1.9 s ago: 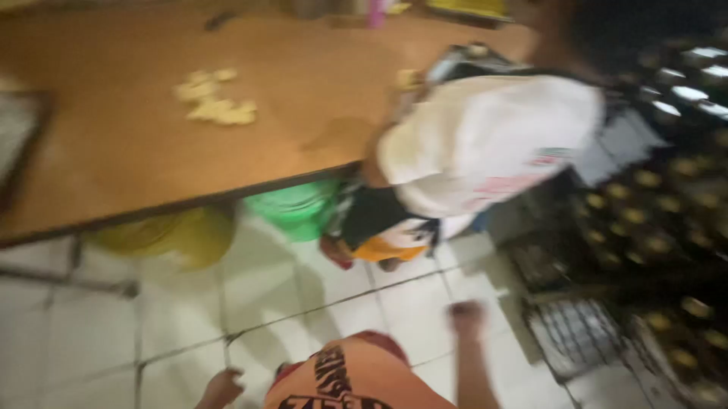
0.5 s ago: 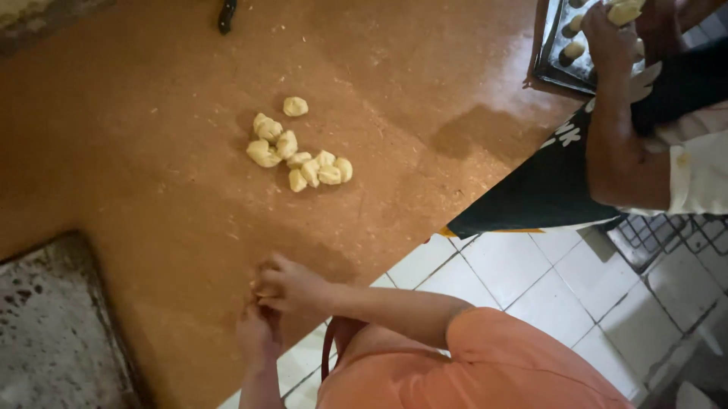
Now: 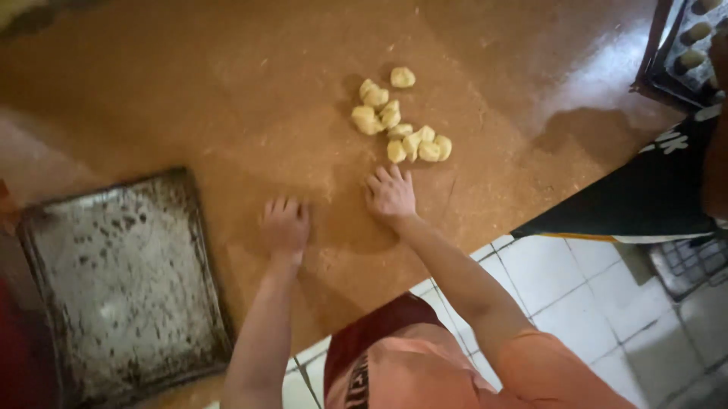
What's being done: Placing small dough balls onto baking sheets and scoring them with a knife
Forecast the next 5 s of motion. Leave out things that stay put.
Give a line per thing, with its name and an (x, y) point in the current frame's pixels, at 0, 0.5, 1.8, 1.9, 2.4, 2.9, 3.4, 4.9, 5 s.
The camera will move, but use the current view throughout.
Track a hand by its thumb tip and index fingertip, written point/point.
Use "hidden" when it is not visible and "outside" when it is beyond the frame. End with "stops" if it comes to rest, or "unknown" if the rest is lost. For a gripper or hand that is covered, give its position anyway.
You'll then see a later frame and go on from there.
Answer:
left hand: (307, 202)/(297, 202) (305, 208)/(300, 215) (295, 232)/(289, 243) (291, 250)/(286, 257) (294, 266)/(288, 271) (286, 273)/(285, 279) (290, 266)/(288, 272) (146, 310)/(149, 316) (252, 245)/(254, 244)
right hand: (363, 188)/(372, 187) (364, 199)/(368, 189) (346, 210)/(361, 211) (360, 231)/(366, 221) (368, 247)/(381, 246) (378, 230)/(392, 233) (358, 229)/(372, 232) (374, 169)/(374, 146) (396, 148)/(395, 129)

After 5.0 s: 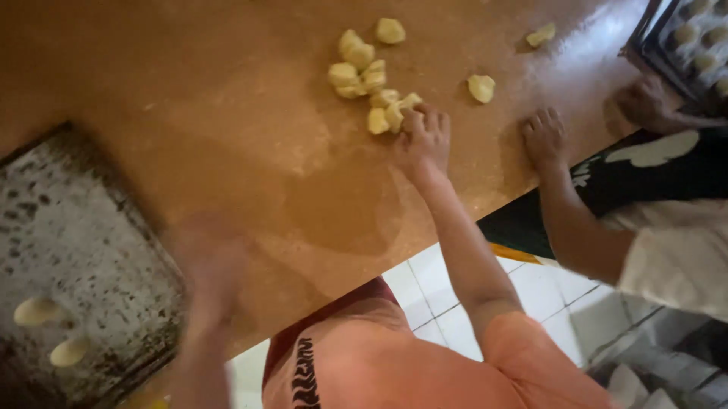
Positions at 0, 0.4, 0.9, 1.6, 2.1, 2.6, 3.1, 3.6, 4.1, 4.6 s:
small dough ball: hidden (465, 125) hidden hidden hidden hidden hidden hidden hidden (137, 322)
small dough ball: (442, 123) (458, 123) hidden hidden hidden hidden hidden hidden hidden (259, 276)
left hand: (223, 233)/(226, 232) (384, 139)/(383, 137) (321, 208)/(315, 203) (293, 272)/(286, 281) (285, 269)/(279, 277) (291, 256)/(284, 261) (298, 239)/(291, 247) (292, 232)/(286, 238) (301, 247)/(294, 254) (155, 322)/(130, 314)
right hand: (398, 137)/(399, 114) (465, 134)/(487, 123) (384, 190)/(386, 187) (412, 230)/(423, 236) (400, 220)/(414, 222) (383, 211)/(398, 216) (364, 216)/(382, 220) (353, 214)/(370, 215) (360, 224)/(375, 228) (257, 290)/(249, 273)

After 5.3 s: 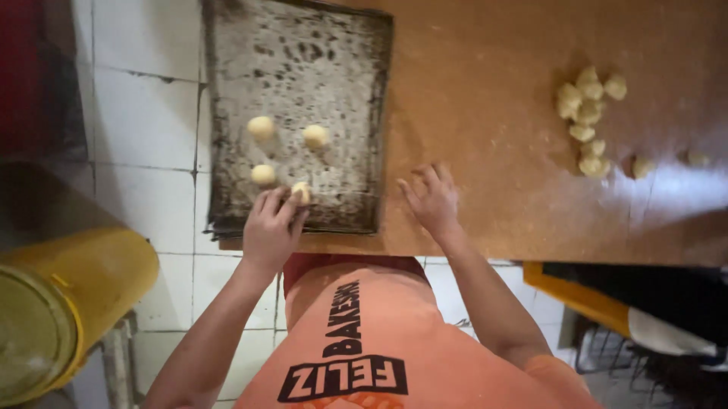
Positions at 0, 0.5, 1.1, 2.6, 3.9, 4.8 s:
small dough ball: (300, 193) (311, 194) (324, 196) stops
small dough ball: (588, 166) (588, 166) (461, 190) hidden hidden (413, 191)
small dough ball: (601, 168) (584, 149) (520, 227) hidden hidden (539, 217)
left hand: (309, 214)/(300, 199) (349, 202)/(350, 194) (470, 196)/(471, 184) (421, 203)/(416, 207) (447, 168)/(433, 172) (425, 206)/(423, 194)
right hand: (398, 181)/(412, 172) (547, 164)/(581, 154) (509, 228)/(526, 216) (537, 218)/(539, 227) (527, 197)/(534, 200) (523, 212)/(538, 207)

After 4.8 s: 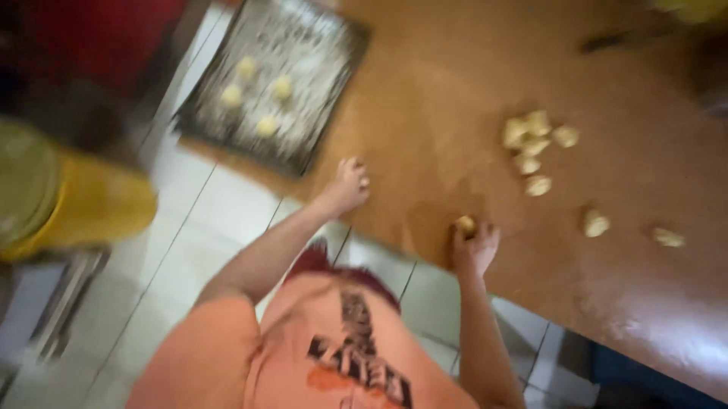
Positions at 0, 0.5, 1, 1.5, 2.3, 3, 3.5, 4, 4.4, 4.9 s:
small dough ball: (363, 180) (333, 159) (297, 133) stops
small dough ball: (465, 225) (306, 137) (308, 110) (315, 106) stops
left hand: (366, 192)/(368, 180) (285, 138)/(279, 121) (251, 79)/(248, 69) (388, 172)/(388, 163) (427, 144)/(420, 140) (383, 163)/(379, 161) (365, 181)/(362, 178) (367, 179)/(360, 180) (378, 171)/(371, 173) (390, 160)/(382, 162)
right hand: (456, 223)/(470, 220) (302, 150)/(309, 131) (305, 116)/(323, 107) (518, 167)/(540, 159) (477, 195)/(482, 201) (477, 231)/(484, 234) (476, 237)/(478, 251) (477, 229)/(481, 246) (469, 227)/(474, 238) (470, 204)/(474, 216)

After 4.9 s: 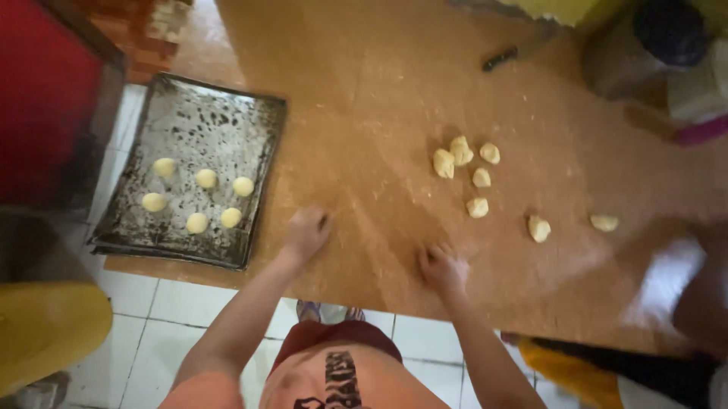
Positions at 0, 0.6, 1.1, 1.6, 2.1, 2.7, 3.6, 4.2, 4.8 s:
small dough ball: hidden (321, 248) (256, 196) (179, 135) stops
small dough ball: hidden (393, 251) (168, 132) (194, 97) stops
small dough ball: (481, 177) (481, 177) (481, 177) (481, 177) (465, 192) hidden hidden hidden hidden
oblong dough piece: (604, 223) (604, 223) (604, 223) (604, 223) (604, 223) (572, 230) (486, 171) stops
left hand: (334, 215)/(327, 219) (319, 251)/(315, 237) (96, 187)/(76, 175) (147, 173)/(141, 170) (431, 220)/(430, 208) (450, 226)/(457, 224) (381, 207)/(364, 205) (343, 232)/(334, 234) (355, 219)/(350, 220)
right hand: (420, 240)/(427, 250) (385, 253)/(386, 241) (169, 136)/(162, 118) (255, 106)/(260, 94) (461, 202)/(465, 194) (564, 226)/(577, 229) (432, 235)/(440, 233) (449, 272)/(455, 272) (445, 244)/(452, 252)

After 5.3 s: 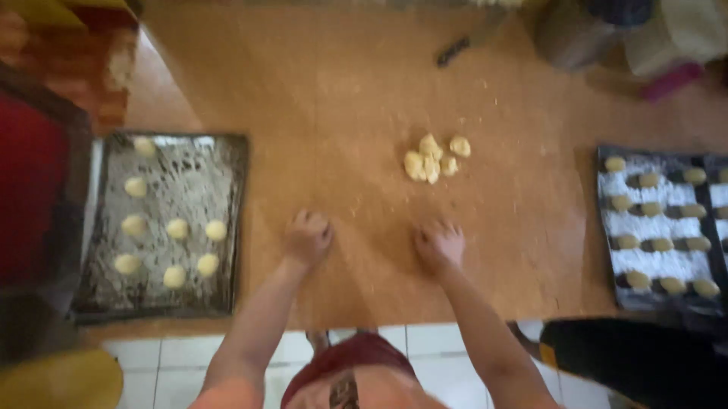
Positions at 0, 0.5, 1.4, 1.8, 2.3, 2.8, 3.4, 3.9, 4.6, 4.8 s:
small dough ball: hidden hidden (283, 220) (178, 150) (193, 160) stops
rough dough piece: (431, 169) (431, 169) (431, 169) (431, 169) (431, 169) (327, 229) hidden hidden hidden hidden
left hand: (330, 231)/(323, 235) (333, 228)/(328, 231) (193, 198)/(194, 185) (182, 202)/(184, 192) (326, 224)/(331, 208) (340, 231)/(331, 227) (316, 248)/(308, 250) (319, 239)/(314, 242) (321, 240)/(318, 237) (320, 241)/(313, 246)
right hand: (415, 232)/(425, 241) (403, 231)/(413, 242) (291, 231)/(300, 209) (199, 160)/(204, 140) (430, 186)/(439, 168) (431, 278)/(437, 277) (435, 265)/(444, 270) (433, 250)/(438, 254) (420, 256)/(429, 257) (421, 247)/(429, 251)

